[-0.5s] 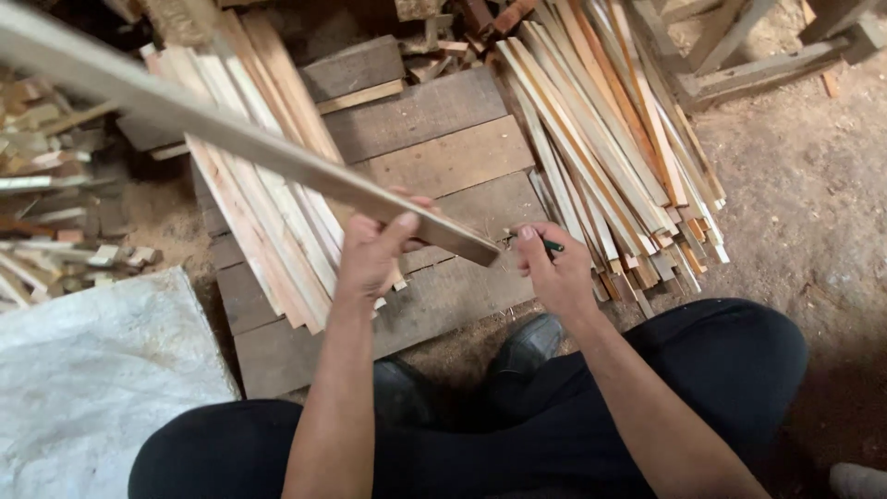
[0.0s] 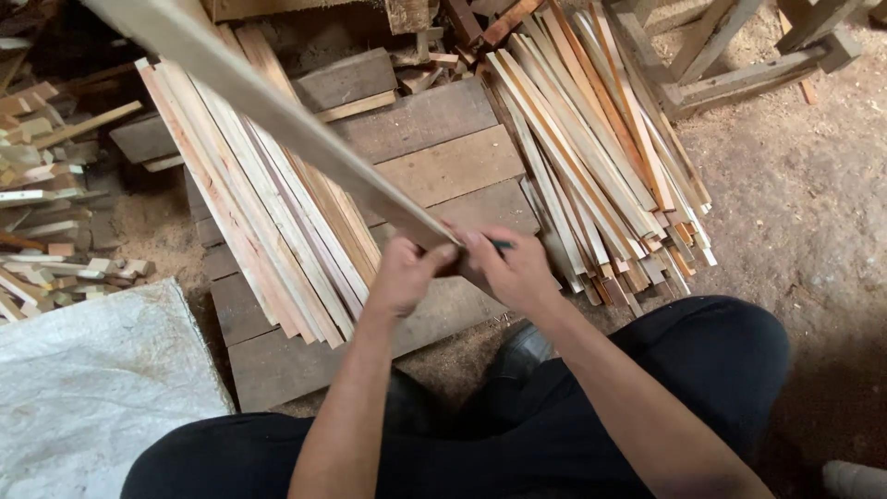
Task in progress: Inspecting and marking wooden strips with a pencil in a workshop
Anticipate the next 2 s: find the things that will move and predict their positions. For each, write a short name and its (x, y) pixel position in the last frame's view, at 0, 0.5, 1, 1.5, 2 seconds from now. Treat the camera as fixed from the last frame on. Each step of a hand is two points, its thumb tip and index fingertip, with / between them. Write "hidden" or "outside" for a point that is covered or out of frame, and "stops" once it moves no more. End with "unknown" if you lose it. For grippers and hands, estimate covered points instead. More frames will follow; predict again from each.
long wooden strip: (298, 139) (291, 133) (354, 176) (341, 165) (296, 169)
small dark green pencil-like tool: (496, 245) (505, 270) (520, 242) (496, 259) (506, 262)
left hand: (460, 250)/(461, 232) (456, 248)/(450, 224) (446, 243)/(444, 230) (436, 244)/(435, 228) (407, 226)/(397, 210)
right hand: (470, 236)/(460, 240) (481, 281)/(489, 261) (502, 225)/(482, 219) (476, 237)/(464, 268) (489, 251)/(476, 261)

